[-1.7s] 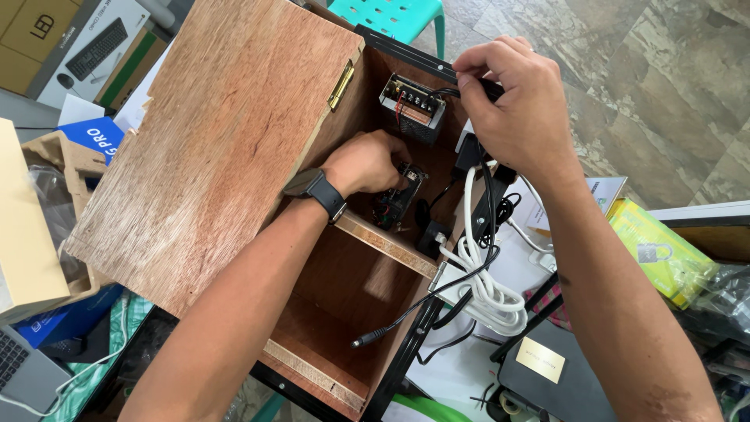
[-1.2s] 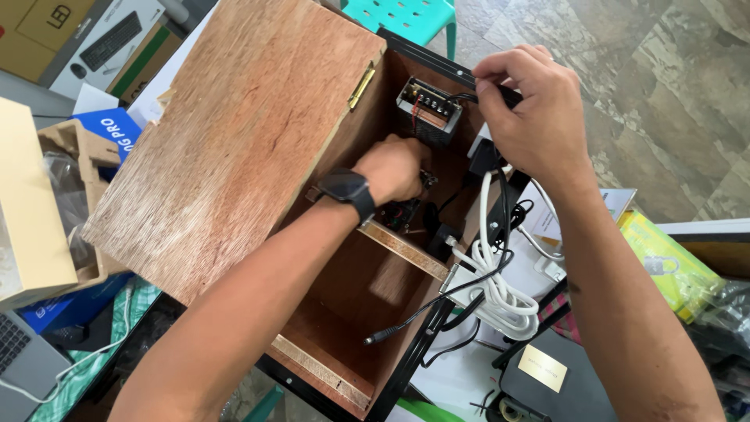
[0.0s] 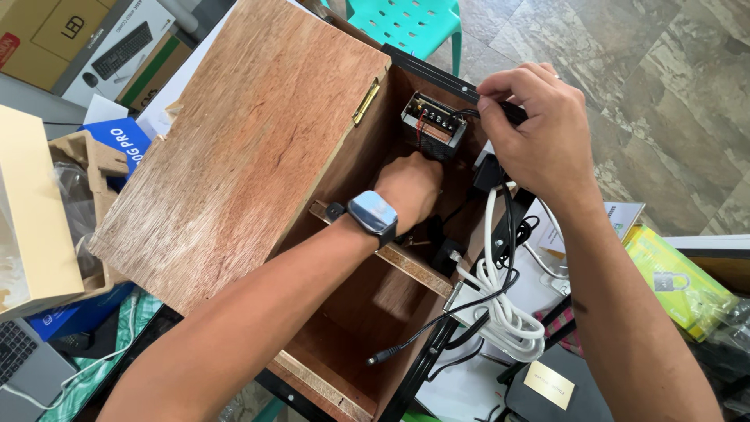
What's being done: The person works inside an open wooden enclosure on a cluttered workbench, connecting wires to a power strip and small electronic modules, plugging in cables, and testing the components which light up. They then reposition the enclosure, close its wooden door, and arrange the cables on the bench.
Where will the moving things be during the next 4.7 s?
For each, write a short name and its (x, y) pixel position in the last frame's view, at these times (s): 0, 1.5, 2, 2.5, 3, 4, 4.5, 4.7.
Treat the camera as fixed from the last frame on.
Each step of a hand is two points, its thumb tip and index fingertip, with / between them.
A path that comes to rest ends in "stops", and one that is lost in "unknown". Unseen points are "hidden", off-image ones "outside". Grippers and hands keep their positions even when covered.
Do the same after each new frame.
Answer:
left hand: (424, 191)/(425, 186) (428, 190)/(415, 172) (418, 202)/(412, 181) (417, 200)/(414, 180) (419, 204)/(414, 178) (409, 210)/(397, 187) (420, 209)/(396, 181) (418, 205)/(413, 181)
right hand: (485, 100)/(487, 95) (479, 109)/(486, 91) (473, 112)/(483, 91) stops

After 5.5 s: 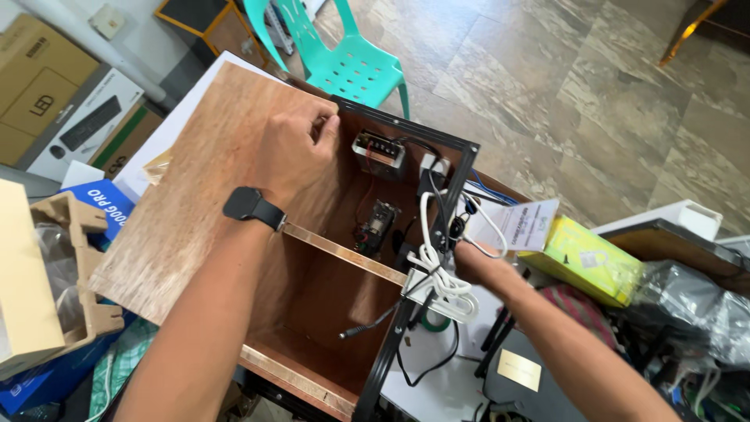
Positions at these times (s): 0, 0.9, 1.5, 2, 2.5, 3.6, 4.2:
wooden enclosure with black trim and hinged door: (342, 249) (340, 249) (342, 245) (343, 245) (341, 247) (343, 248) (349, 264)
black power cord with white plug: (443, 358) (438, 338) hidden hidden hidden (439, 353) (445, 341)
left hand: (334, 117)/(333, 111) (334, 124)/(331, 125) (335, 121)/(331, 123) (336, 121)/(333, 124) (335, 122)/(332, 124) (335, 124)/(331, 127) (370, 221)/(371, 210)
right hand: (459, 256)/(458, 262) (477, 229)/(474, 225) (453, 173)/(451, 162) (444, 178)/(430, 146) (461, 187)/(462, 183) (468, 253)/(468, 247) (539, 255)/(531, 249)

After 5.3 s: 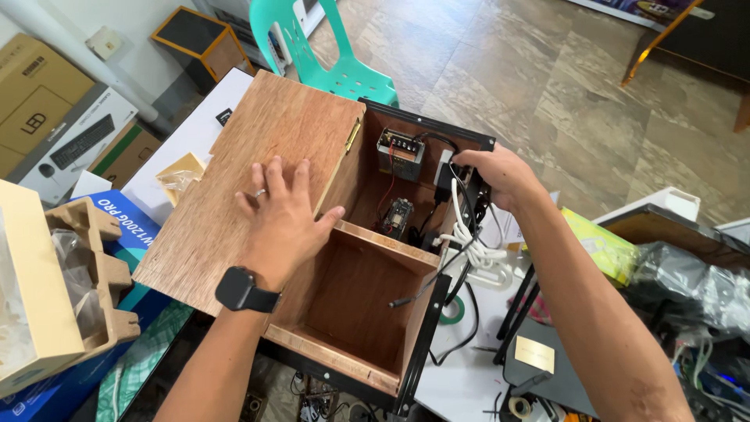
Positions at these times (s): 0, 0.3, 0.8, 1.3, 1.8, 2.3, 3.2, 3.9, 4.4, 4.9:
wooden enclosure with black trim and hinged door: (369, 240) (376, 238) (368, 232) (357, 232) (335, 253) (335, 286) (353, 278) (365, 290) (374, 298) (374, 298)
left hand: (337, 212)/(302, 165) (334, 195)/(306, 149) (319, 182)/(287, 137) (302, 199)/(253, 159) (285, 262)/(224, 240) (288, 303)/(218, 276) (274, 335)/(249, 283) (309, 351)/(289, 310) outside/(448, 413) (507, 380)/(502, 346)
right hand: (457, 158)/(458, 156) (462, 163)/(465, 153) (474, 139)/(485, 114) (476, 153)/(500, 105) (431, 260)/(446, 217) (400, 321)/(415, 288) (438, 295)/(441, 268) (474, 357)/(520, 305) outside outside/(617, 398)

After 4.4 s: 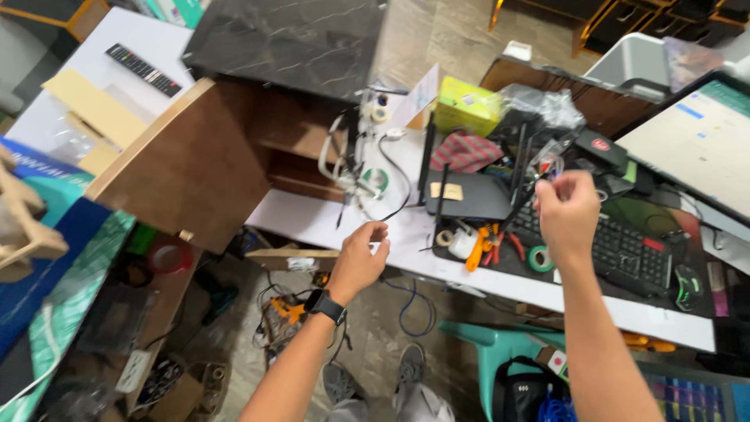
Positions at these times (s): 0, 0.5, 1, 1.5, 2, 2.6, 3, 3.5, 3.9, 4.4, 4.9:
wooden enclosure with black trim and hinged door: (287, 105) (287, 105) (287, 105) (287, 105) (287, 105) (271, 101) (243, 108) (207, 99) stops
dark gray router with antennas: (471, 196) (471, 194) (489, 178) (518, 65) (353, 21) (291, 10) (291, 11) (298, 15) stops
black power cable with barrel plug: (347, 202) (347, 202) (347, 202) (347, 202) (347, 202) (347, 202) (347, 202) (347, 202) (349, 206) (373, 219) (379, 217)
left hand: (386, 240)/(384, 226) (428, 213)/(419, 188) (455, 200)/(460, 190) (461, 103)/(463, 71) (279, 47)/(255, 0) (217, 121)/(178, 37) (192, 116)/(202, 105) (267, 179)/(272, 150) (329, 217)/(324, 208) (360, 252)/(365, 248) (363, 211)/(369, 207)
right hand: (540, 185)/(551, 185) (502, 231)/(508, 212) (511, 217)/(510, 213) (558, 123)/(558, 117) (413, 79)/(414, 74) (346, 54)/(352, 51) (357, 42)/(363, 43) (407, 112)/(406, 110) (386, 215)/(381, 213) (387, 241)/(370, 228) (375, 245)/(374, 236)

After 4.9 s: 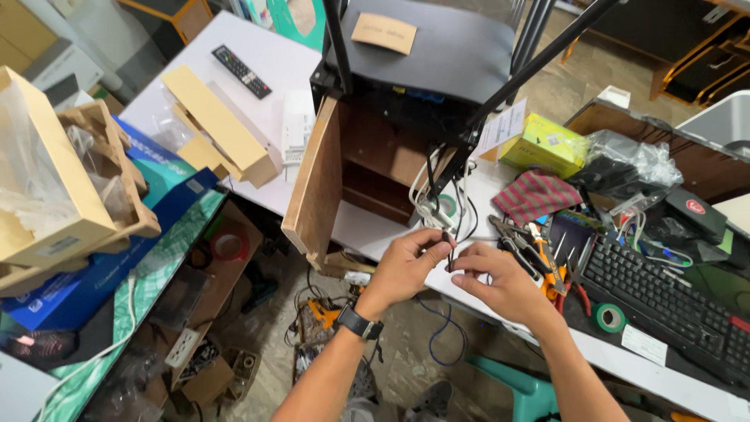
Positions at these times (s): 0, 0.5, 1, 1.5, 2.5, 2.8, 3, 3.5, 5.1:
black power cable with barrel plug: (451, 249) (434, 170) (385, 146) (372, 132) (364, 129) (354, 132) (347, 141) (353, 144) (455, 200)
left hand: (450, 247)/(455, 243) (409, 92)/(428, 79) (383, 76)/(399, 60) (382, 70)/(410, 52) (399, 59)/(407, 57) (391, 68)/(410, 59) (391, 65)/(408, 59) (394, 67)/(410, 59) (442, 154)/(451, 153)
right hand: (455, 282)/(454, 272) (441, 183)/(437, 186) (385, 122)/(378, 137) (376, 110)/(370, 123) (372, 106)/(367, 113) (374, 102)/(373, 109) (369, 101)/(366, 108) (379, 103)/(377, 111) (529, 218)/(510, 218)

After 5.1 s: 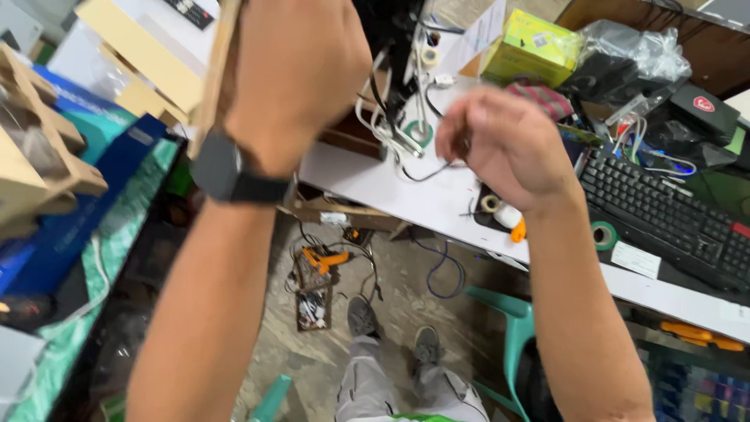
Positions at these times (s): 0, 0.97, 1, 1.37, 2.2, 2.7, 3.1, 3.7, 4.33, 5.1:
black ethernet cable: hidden (367, 305) (367, 305) (367, 309) (382, 290) (406, 259) (398, 175) (325, 33) (320, 50) (310, 52)
left hand: (352, 31)/(365, 30) (350, 328)/(353, 323) (353, 333)/(356, 326) (367, 324)/(360, 315) (374, 289)/(373, 287) (398, 245)/(401, 232) (385, 169)/(379, 140) outside outside outside
right hand: (477, 112)/(455, 115) (415, 303)/(408, 302) (414, 307)/(406, 305) (390, 317)/(386, 312) (396, 294)/(388, 281) (413, 253)/(406, 248) (407, 196)/(399, 195) (318, 51)/(319, 57) (309, 51)/(319, 53) (293, 47)/(305, 58)

